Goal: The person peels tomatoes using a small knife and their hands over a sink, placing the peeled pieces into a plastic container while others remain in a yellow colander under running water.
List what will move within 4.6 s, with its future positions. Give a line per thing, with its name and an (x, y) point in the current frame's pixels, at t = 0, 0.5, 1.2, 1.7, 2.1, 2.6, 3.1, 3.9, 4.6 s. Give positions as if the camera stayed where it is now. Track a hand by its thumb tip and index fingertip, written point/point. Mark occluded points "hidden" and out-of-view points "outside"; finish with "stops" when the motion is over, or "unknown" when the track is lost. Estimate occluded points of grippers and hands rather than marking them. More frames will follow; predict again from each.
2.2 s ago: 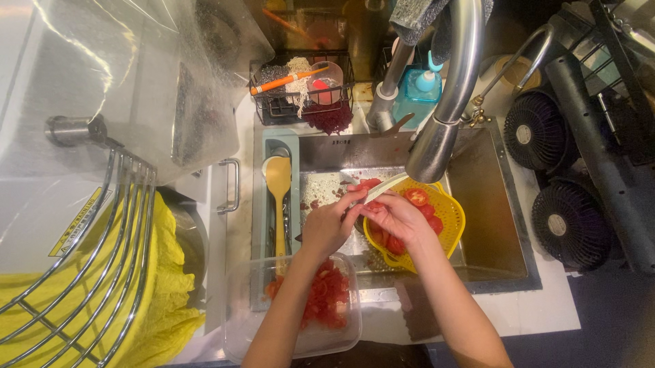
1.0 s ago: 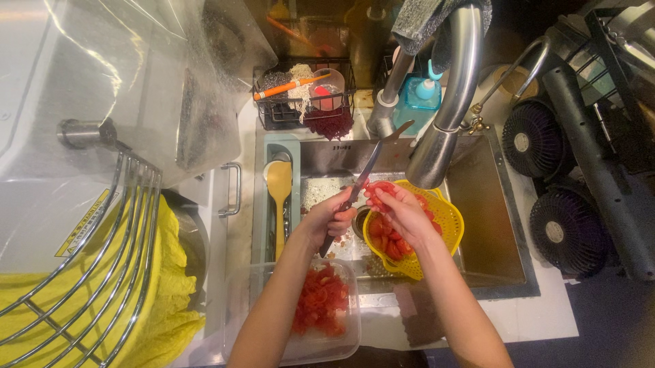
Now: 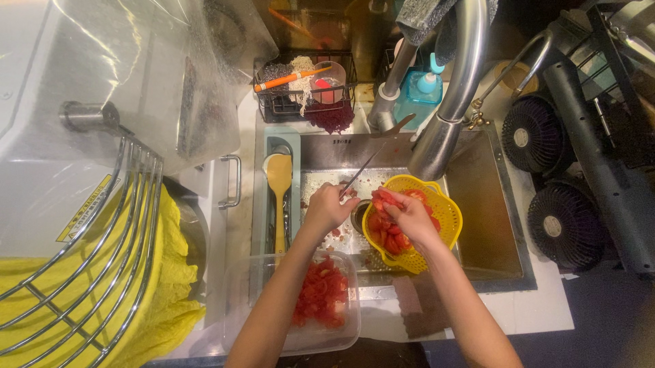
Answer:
small knife: (346, 188) (330, 226) (322, 281) (299, 287) (286, 277) (321, 289) (314, 286) (309, 305) (317, 284)
tomato piece: (385, 201) (355, 221) (324, 299) (333, 293) (338, 310) (313, 286) (318, 302) hidden hidden
left hand: (354, 201)/(343, 203) (340, 226)/(344, 214) (313, 306)/(312, 286) (294, 307)/(293, 288) (283, 302)/(280, 282) (311, 307)/(311, 287) (309, 305)/(312, 296) (306, 322)/(298, 320) (317, 302)/(312, 286)
right hand: (385, 205)/(378, 191) (364, 224)/(358, 212) (334, 312)/(332, 301) (348, 300)/(349, 295) (352, 316)/(353, 313) (331, 286)/(328, 280) (320, 314)/(324, 310) (333, 313)/(328, 297) (421, 227)/(428, 219)

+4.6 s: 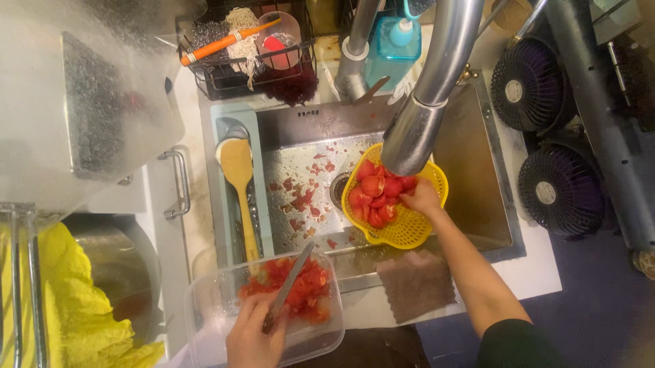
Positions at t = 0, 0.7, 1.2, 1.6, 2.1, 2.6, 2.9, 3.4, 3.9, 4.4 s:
small knife: (286, 288) (285, 287) (271, 302) (321, 223) (308, 228) (311, 227) (319, 228) (315, 225) (317, 219) (313, 218)
tomato half with pale core: hidden hidden (406, 197) (348, 210) (335, 193) (339, 192) (339, 193) (336, 193) (330, 200) (337, 201)
left hand: (286, 309)/(279, 292) (286, 310)/(281, 284) (287, 302)/(284, 280) (326, 233)/(323, 216) (304, 240)/(312, 210) (309, 237)/(308, 194) (315, 241)/(324, 207) (313, 237)/(319, 210) (316, 230)/(317, 208) (321, 226)/(326, 193)
right hand: (401, 196)/(408, 186) (397, 215)/(401, 202) (403, 203)/(397, 192) (344, 219)/(334, 192) (333, 208)/(323, 182) (349, 199)/(338, 181) (351, 201)/(335, 184) (346, 199)/(334, 187) (339, 201)/(322, 187) (346, 202)/(329, 194)

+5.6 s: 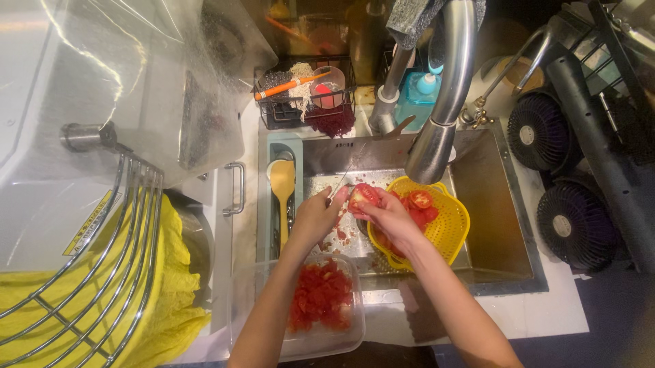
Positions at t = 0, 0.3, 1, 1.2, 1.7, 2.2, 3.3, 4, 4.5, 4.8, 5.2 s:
small knife: (330, 199) (337, 192) (337, 209) (334, 198) (350, 207) (350, 211) (345, 203) (337, 189) (341, 189) (325, 193) (330, 187)
tomato half with pale core: (363, 199) (357, 199) (353, 195) (360, 189) (353, 187) (351, 188) (351, 190) (352, 194) (356, 193) (369, 192) (368, 194)
left hand: (342, 191)/(329, 188) (348, 202)/(345, 195) (353, 210)/(353, 208) (345, 207)/(351, 197) (360, 210)/(361, 189) (357, 212)/(358, 192) (350, 204)/(351, 192) (353, 192)/(350, 190) (358, 188)/(360, 187) (346, 188)/(351, 192) (356, 189)/(354, 186)
right hand: (360, 201)/(357, 191) (354, 205)/(349, 195) (360, 214)/(348, 198) (371, 179)/(357, 177) (379, 176)/(347, 183) (376, 178)/(348, 183) (357, 188)/(351, 176) (364, 187)/(353, 177) (368, 191)/(361, 176) (366, 196)/(372, 175) (360, 201)/(364, 180)

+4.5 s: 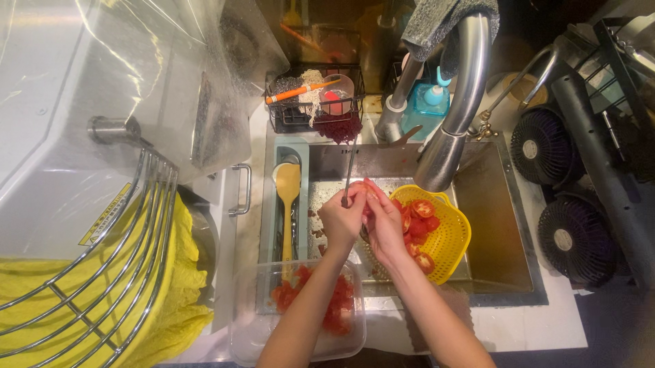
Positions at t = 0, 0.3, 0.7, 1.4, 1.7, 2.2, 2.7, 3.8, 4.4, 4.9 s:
small knife: (346, 191) (329, 194) (335, 188) (339, 196) (368, 207) (381, 190) (374, 196) (418, 251) stops
tomato half with pale core: (359, 195) (372, 196) (371, 197) (402, 160) (405, 154) (404, 204) (388, 188) (397, 203) (412, 201) (411, 198)
left hand: (362, 190)/(363, 190) (350, 191)/(354, 195) (359, 191)/(357, 189) (360, 200)/(355, 184) (382, 207)/(386, 195) (398, 191)/(403, 186) (395, 192)/(392, 184) (403, 234)/(398, 223) (416, 206)/(405, 198) (418, 205)/(407, 200)
right hand: (371, 194)/(365, 180) (369, 199)/(375, 178) (363, 204)/(367, 183) (401, 163)/(418, 128) (406, 155)/(409, 129) (410, 192)/(400, 190) (400, 187)/(395, 188) (406, 199)/(400, 190) (414, 195)/(405, 190) (413, 194)/(402, 189)

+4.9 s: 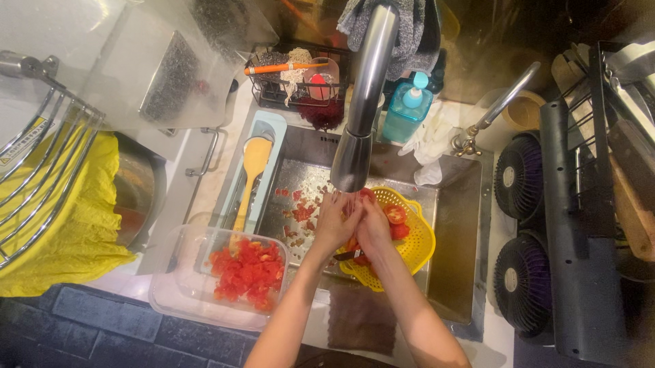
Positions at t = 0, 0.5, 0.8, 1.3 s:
right hand: (366, 198)/(359, 191) (360, 191)/(351, 184) stops

